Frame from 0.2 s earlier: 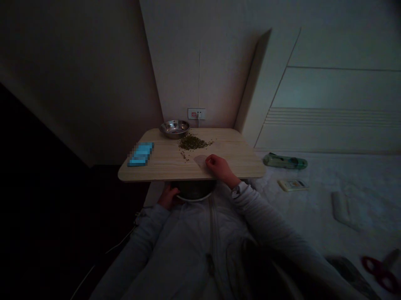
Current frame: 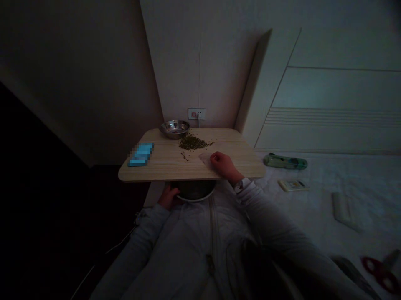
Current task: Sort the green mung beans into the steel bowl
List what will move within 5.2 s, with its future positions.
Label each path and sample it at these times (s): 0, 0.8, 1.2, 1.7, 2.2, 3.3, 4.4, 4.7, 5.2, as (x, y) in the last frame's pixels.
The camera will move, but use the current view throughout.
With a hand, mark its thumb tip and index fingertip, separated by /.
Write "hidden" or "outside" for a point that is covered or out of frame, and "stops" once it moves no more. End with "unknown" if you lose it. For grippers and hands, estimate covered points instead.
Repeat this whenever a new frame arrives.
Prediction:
clear plastic scraper: (206, 158) (212, 156) (195, 149) (187, 154) (187, 156) (193, 163) (201, 161) stops
right hand: (212, 159)/(210, 160) (215, 151)/(215, 147) (197, 150)/(195, 147) (192, 154)/(191, 154) (195, 157)/(192, 156) (202, 161)/(199, 161) (211, 161)/(208, 161) stops

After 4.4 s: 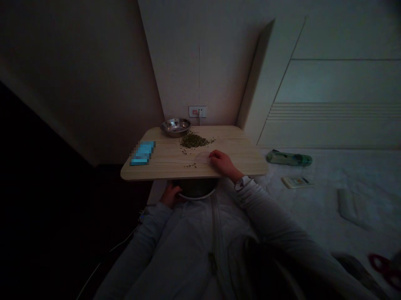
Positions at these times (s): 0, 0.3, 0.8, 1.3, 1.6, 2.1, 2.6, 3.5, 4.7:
clear plastic scraper: (202, 159) (201, 160) (202, 160) (201, 160) (201, 160) (200, 165) (200, 159) (197, 160) (196, 166)
right hand: (213, 159)/(209, 159) (212, 159)/(209, 160) (212, 159)/(209, 161) (212, 160)/(209, 161) (211, 161)/(209, 162) (209, 164)/(207, 165) (209, 158)/(208, 160) (206, 158)/(204, 161) (205, 165)/(203, 166)

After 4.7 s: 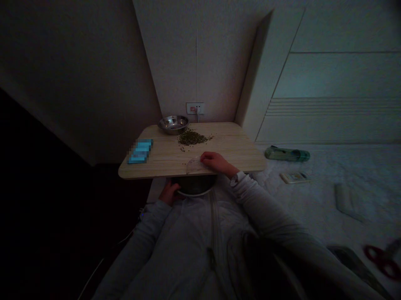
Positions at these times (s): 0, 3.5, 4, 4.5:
clear plastic scraper: (194, 163) (200, 162) (201, 154) (201, 156)
right hand: (203, 162)/(202, 163) (207, 158)/(206, 161) (209, 151)/(208, 155) (210, 152)/(209, 155)

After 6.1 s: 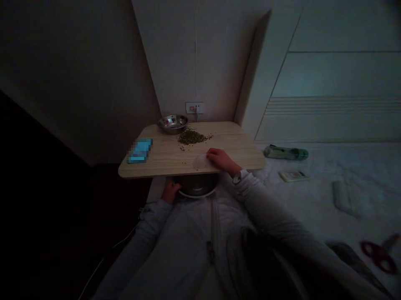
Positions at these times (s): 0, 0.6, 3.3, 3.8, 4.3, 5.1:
clear plastic scraper: (200, 161) (202, 165) hidden (205, 155) (205, 154) (201, 160)
large steel bowl: (197, 185) (197, 189) hidden hidden (192, 193) (198, 192)

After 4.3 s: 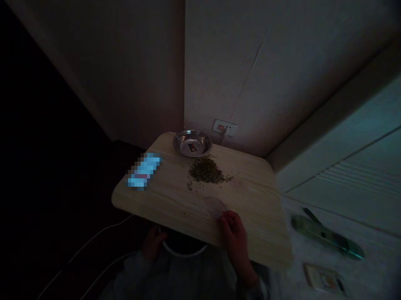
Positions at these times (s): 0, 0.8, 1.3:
clear plastic scraper: (215, 208) (207, 215) (193, 224)
left hand: (167, 232)/(169, 223) (174, 238)/(171, 229) (174, 227)/(175, 221)
right hand: (222, 218)/(222, 215) (217, 223)/(216, 223) (201, 235)/(200, 237)

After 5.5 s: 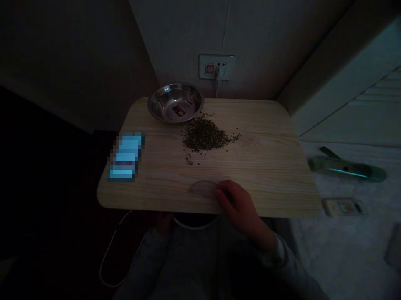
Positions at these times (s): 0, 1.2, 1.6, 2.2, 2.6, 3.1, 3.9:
clear plastic scraper: (204, 189) (208, 187) (206, 189) (199, 192) (194, 189) (188, 186) (182, 205)
large steel bowl: (195, 221) (196, 220) (196, 220) (192, 222) (190, 224) (186, 228) (186, 228)
right hand: (219, 192)/(215, 191) (222, 190)/(220, 190) (220, 192)/(218, 192) (214, 193)/(211, 191) (208, 191)/(206, 190) (200, 187)/(198, 186) (194, 202)/(191, 199)

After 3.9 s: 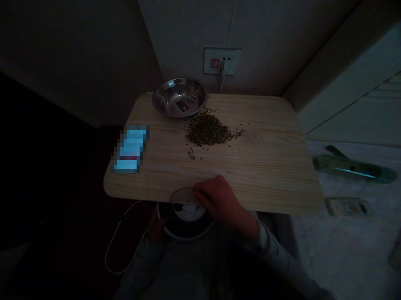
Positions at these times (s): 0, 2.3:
clear plastic scraper: (184, 197) (226, 146)
left hand: (167, 213)/(166, 202) (173, 203)/(172, 201)
right hand: (195, 195)/(192, 192) (241, 152)/(240, 152)

